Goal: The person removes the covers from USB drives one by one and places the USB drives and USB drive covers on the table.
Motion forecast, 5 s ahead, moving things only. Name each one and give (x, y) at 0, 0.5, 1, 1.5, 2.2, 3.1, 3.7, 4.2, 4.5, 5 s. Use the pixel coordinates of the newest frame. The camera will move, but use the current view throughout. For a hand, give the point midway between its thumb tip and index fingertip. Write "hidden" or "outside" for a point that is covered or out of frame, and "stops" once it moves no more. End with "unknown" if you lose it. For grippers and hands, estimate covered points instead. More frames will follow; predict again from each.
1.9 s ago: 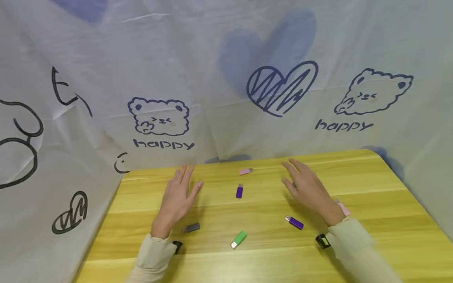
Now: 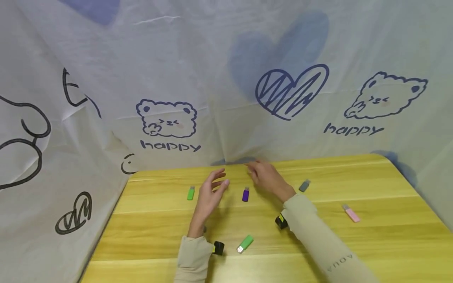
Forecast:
pink USB drive: (254, 170) (258, 167) (257, 176) (248, 181) (246, 183) (243, 186) (243, 186) (255, 174) (258, 172) (259, 171)
clear USB cover: hidden hidden (250, 178) (242, 180) (241, 181) (239, 181) (228, 176) (228, 178) stops
left hand: (226, 173) (231, 173) (235, 173) (240, 177) (239, 176) (237, 175) (227, 172) stops
right hand: (245, 166) (251, 164) (253, 172) (248, 178) (242, 181) (240, 183) (239, 182) (253, 171) (255, 168) (257, 168)

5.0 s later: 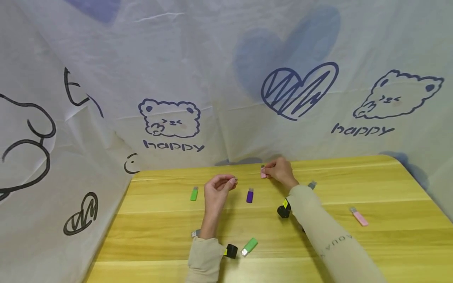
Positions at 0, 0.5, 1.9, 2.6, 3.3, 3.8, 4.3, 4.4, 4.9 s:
gray USB drive: (312, 186) (312, 186) (312, 186) (311, 188) (312, 185) (312, 186) (306, 183) (303, 181) (284, 176)
clear USB cover: (235, 181) (237, 182) (252, 175) stops
clear USB cover: (314, 182) (314, 182) hidden (314, 183) (314, 182) (310, 183) (303, 180) (301, 178) (281, 172)
left hand: (232, 177) (234, 178) (250, 171) (251, 171) (246, 167) (243, 174) (245, 176) (245, 177) (250, 177)
right hand: (261, 168) (261, 169) (309, 179) (306, 181) (305, 181) (308, 186) (300, 182) (298, 180) (281, 175)

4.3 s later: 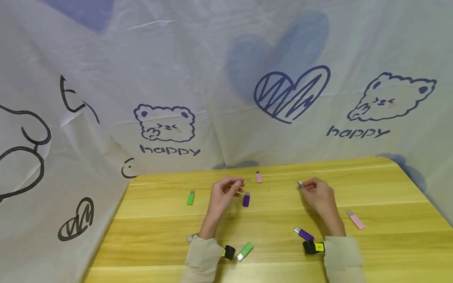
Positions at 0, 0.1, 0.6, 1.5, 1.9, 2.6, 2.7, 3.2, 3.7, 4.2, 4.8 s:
gray USB drive: (302, 186) (298, 184) (279, 179) (257, 185) (256, 187) (255, 188) (255, 188) (255, 188) (255, 189) (256, 191) (271, 178)
clear USB cover: (299, 182) (296, 181) (276, 175) (254, 182) (253, 184) (252, 184) (252, 185) (252, 184) (251, 184) (237, 179) (235, 179)
left hand: (240, 180) (241, 180) (246, 180) (250, 180) (251, 182) (249, 181) (249, 181) (248, 181) (248, 181) (234, 175) (231, 176)
right hand: (296, 185) (294, 183) (276, 178) (256, 183) (254, 185) (253, 186) (253, 187) (253, 187) (254, 187) (255, 188) (268, 174)

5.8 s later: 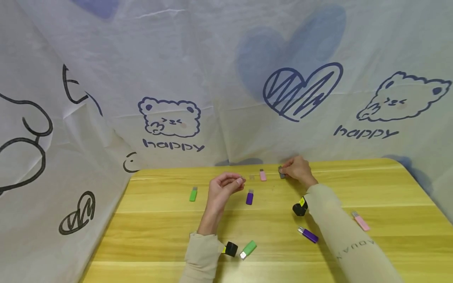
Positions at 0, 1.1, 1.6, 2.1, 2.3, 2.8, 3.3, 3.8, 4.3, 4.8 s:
clear USB cover: (243, 180) (246, 182) (264, 176) (274, 173) (275, 176) stops
left hand: (239, 177) (242, 179) (260, 174) (270, 170) (272, 173) (272, 173) (274, 167) (256, 174) (246, 173) (244, 174)
right hand: (277, 168) (288, 174) (297, 180) (306, 182) (310, 182) (308, 183) (306, 183) (300, 186) (297, 200) (296, 222)

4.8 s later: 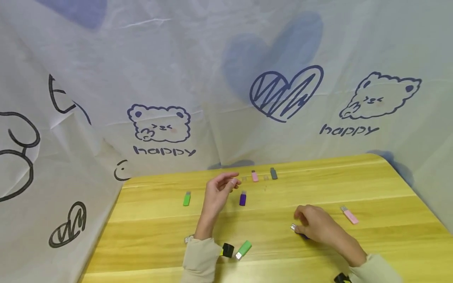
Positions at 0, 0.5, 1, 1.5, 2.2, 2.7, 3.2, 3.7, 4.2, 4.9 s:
purple USB drive: (299, 231) (298, 229) (294, 221) (283, 198) (257, 179) (249, 184) (247, 186) (245, 186) (244, 187) (249, 182)
clear USB cover: (292, 226) (293, 227) (290, 219) (274, 197) (251, 176) (244, 180) (243, 182) (240, 183) (239, 183) (218, 177)
left hand: (235, 175) (231, 175) (232, 175) (231, 174) (232, 176) (237, 177) (240, 178) (238, 178) (237, 178) (215, 174)
right hand: (288, 220) (290, 226) (287, 218) (272, 196) (251, 177) (246, 181) (244, 183) (242, 184) (242, 185) (244, 179)

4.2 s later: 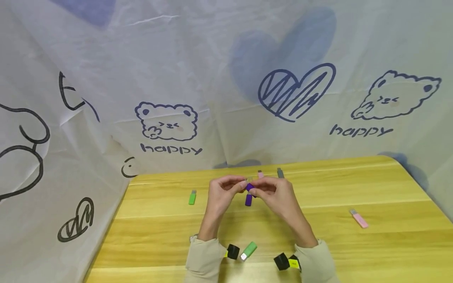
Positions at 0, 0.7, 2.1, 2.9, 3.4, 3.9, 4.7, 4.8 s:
purple USB drive: (251, 188) (255, 182) (240, 179) stops
clear USB cover: (246, 183) (224, 177) (215, 177) (222, 179) (228, 178) stops
left hand: (243, 179) (221, 174) (214, 175) (220, 176) (227, 174) stops
right hand: (248, 186) (250, 179) (239, 172) (254, 175) (260, 188) (265, 187) stops

